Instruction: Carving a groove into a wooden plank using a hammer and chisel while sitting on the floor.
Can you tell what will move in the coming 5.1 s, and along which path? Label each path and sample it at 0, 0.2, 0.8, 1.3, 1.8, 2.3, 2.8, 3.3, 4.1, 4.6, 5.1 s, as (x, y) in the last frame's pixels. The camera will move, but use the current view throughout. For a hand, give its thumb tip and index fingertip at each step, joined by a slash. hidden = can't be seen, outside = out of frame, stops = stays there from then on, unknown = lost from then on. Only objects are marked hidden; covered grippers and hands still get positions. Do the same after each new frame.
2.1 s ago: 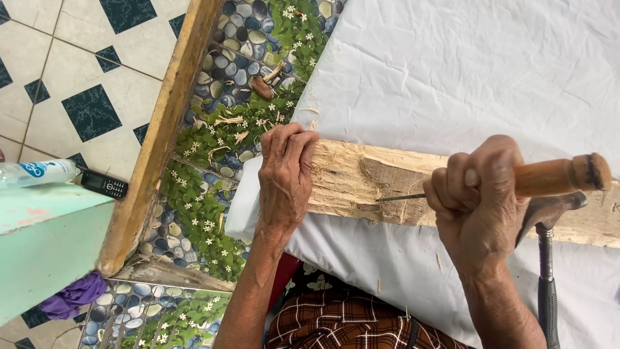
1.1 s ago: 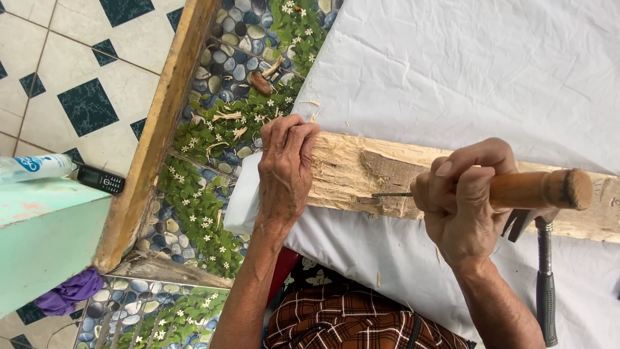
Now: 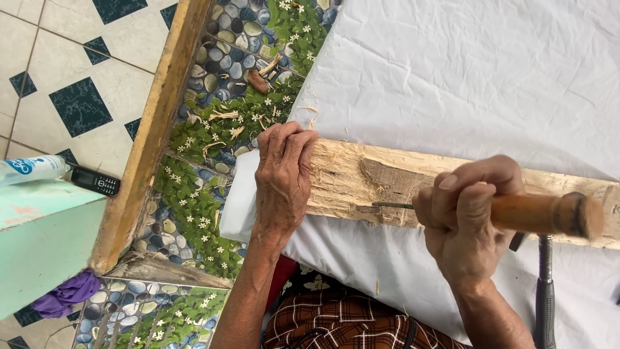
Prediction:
chisel with wooden handle: (492, 210) (457, 286) (515, 253) (406, 300) (525, 216) (477, 215) (412, 230) (437, 253) (426, 224) (429, 230) (426, 222)
claw hammer with black grip: (544, 264) (544, 264) (544, 264) (544, 264) (544, 264) (544, 264) (544, 264) (529, 251) (575, 335) (618, 320) outside
left hand: (312, 148)/(314, 135) (312, 148)/(314, 136) (314, 148)/(314, 137) (313, 141)/(314, 133) (312, 144)/(314, 134) (314, 139)/(315, 129) (454, 291)/(461, 238) (467, 277)/(460, 254) (458, 244)/(446, 241) (457, 257)/(453, 245) (455, 243)/(450, 226)
right hand: (483, 195)/(458, 191) (423, 255)/(432, 277) (519, 241)/(501, 208) (362, 289)/(368, 293) (517, 210)/(500, 162) (440, 202)/(442, 171) (353, 222)/(366, 203) (505, 248)/(543, 229) (535, 304)/(541, 268) (580, 305)/(580, 267) outside

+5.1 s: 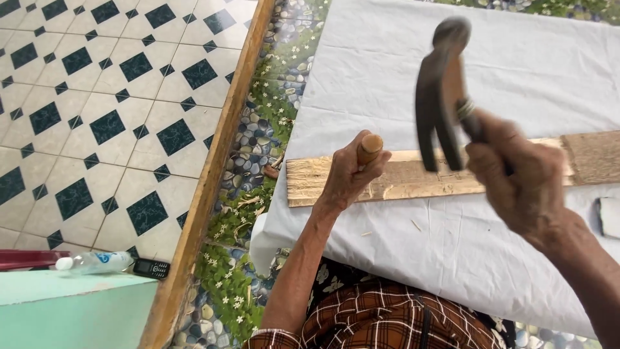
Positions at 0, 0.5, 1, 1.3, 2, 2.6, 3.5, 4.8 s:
chisel with wooden handle: (367, 152) (366, 166) (359, 149) (370, 170) (382, 141) (372, 137) (379, 156) (346, 180)
claw hammer with black grip: (484, 141) (468, 183) (473, 171) stops
left hand: (389, 159)/(382, 150) (388, 179)/(378, 169) (342, 163)/(351, 156) (323, 156)/(324, 149) (318, 149)/(317, 144) (317, 150)/(317, 141) (317, 147)/(316, 144) (313, 147)/(314, 146)
right hand: (473, 143)/(465, 116) (451, 182)/(452, 163) (338, 162)/(325, 112) (344, 166)/(321, 155) (393, 105)/(383, 91) (369, 106)/(353, 88) (377, 133)/(361, 134) (328, 188)/(329, 205)

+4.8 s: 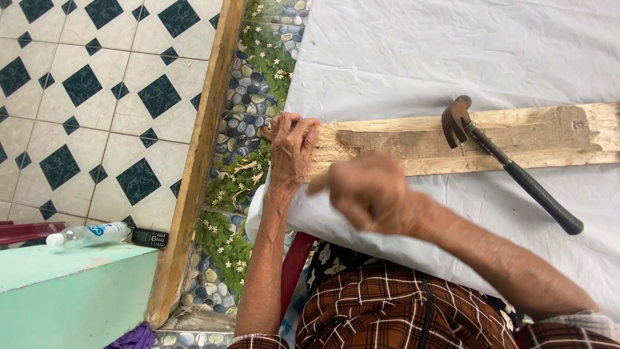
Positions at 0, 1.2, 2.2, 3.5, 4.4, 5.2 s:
chisel with wooden handle: (355, 179) (345, 205) (365, 105) (404, 109) (424, 101) (436, 110)
left hand: (316, 127)/(317, 125) (318, 128)/(318, 125) (318, 131)/(318, 124) (315, 128)/(317, 121) (316, 129)/(315, 115) (350, 164)/(354, 161)
right hand: (332, 190)/(333, 208) (309, 244)/(297, 252) (340, 97)/(338, 46) (439, 44)/(439, 27) (508, 53)/(513, 17) (502, 71)/(508, 55)

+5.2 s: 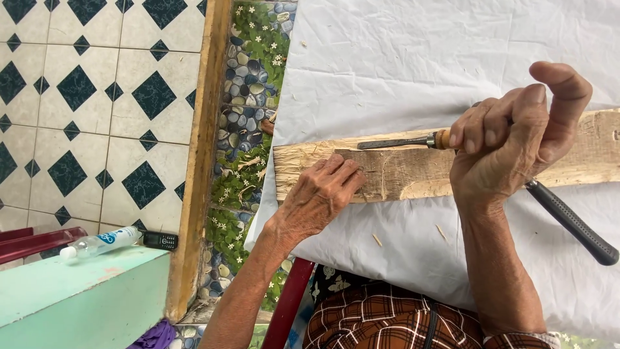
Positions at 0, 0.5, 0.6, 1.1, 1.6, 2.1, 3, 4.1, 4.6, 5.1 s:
chisel with wooden handle: (443, 140) (442, 138) (452, 146) (397, 158) (359, 149) (324, 141) (331, 134) (500, 256) (501, 257) (507, 259)
left hand: (350, 179)/(354, 178) (348, 167)/(351, 167) (339, 161)/(331, 168) (314, 156)/(315, 142) (297, 144)/(291, 140) (282, 139)/(293, 127) (279, 136)/(290, 123) (351, 161)/(340, 162) (348, 156)/(343, 162) (367, 168)/(337, 137)
right hand: (533, 92)/(542, 72) (525, 91)/(538, 72) (558, 95)/(566, 79) (396, 105)/(390, 86) (241, 156)/(224, 151) (267, 104)/(267, 74) (266, 95)/(277, 50) (415, 210)/(416, 202) (415, 218)/(423, 210) (418, 220)/(428, 212)

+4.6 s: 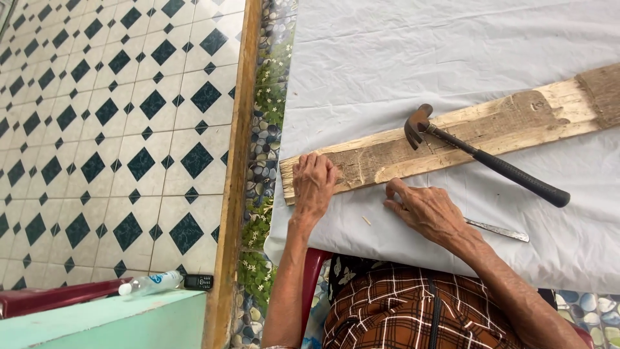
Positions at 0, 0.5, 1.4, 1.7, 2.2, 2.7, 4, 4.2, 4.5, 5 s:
chisel with wooden handle: (467, 222) (470, 221) (337, 140) (311, 134) (285, 121) (290, 120) (307, 128) (304, 139) (306, 157) (310, 174)
left hand: (333, 167)/(330, 171) (346, 168)/(321, 150) (295, 163)/(296, 151) (294, 163)/(287, 144) (292, 169)/(291, 156) (289, 168)/(288, 156) (291, 173)/(288, 158) (289, 172)/(287, 159) (288, 174)/(285, 159) (285, 168)/(286, 155)
right hand: (392, 204)/(397, 196) (393, 203)/(400, 195) (310, 99)/(312, 91) (276, 106)/(279, 84) (245, 103)/(268, 103) (257, 100)/(276, 101) (290, 120)/(293, 106) (284, 142)/(291, 136) (281, 172)/(290, 162) (286, 192)/(287, 180)

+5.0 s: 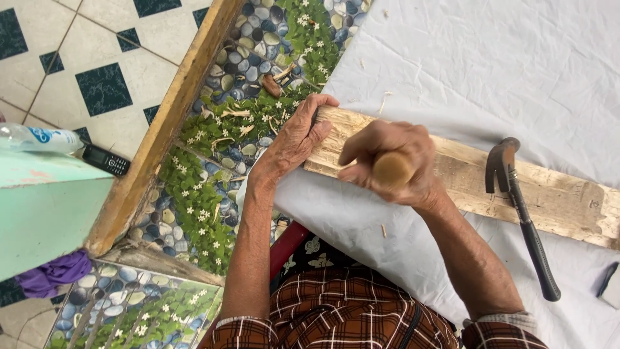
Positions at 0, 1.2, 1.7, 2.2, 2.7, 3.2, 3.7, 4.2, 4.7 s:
chisel with wooden handle: (387, 167) (470, 115) (458, 135) (474, 138) (476, 136) (437, 151) (485, 119) (467, 133) (476, 124)
right hand: (340, 169)/(349, 154) (527, 82)/(495, 74) (447, 115)/(439, 102) (533, 115)/(502, 103) (499, 122)/(482, 96) (389, 164)/(382, 154) (544, 102)/(510, 97) (475, 122)/(463, 114) (538, 97)/(504, 92)

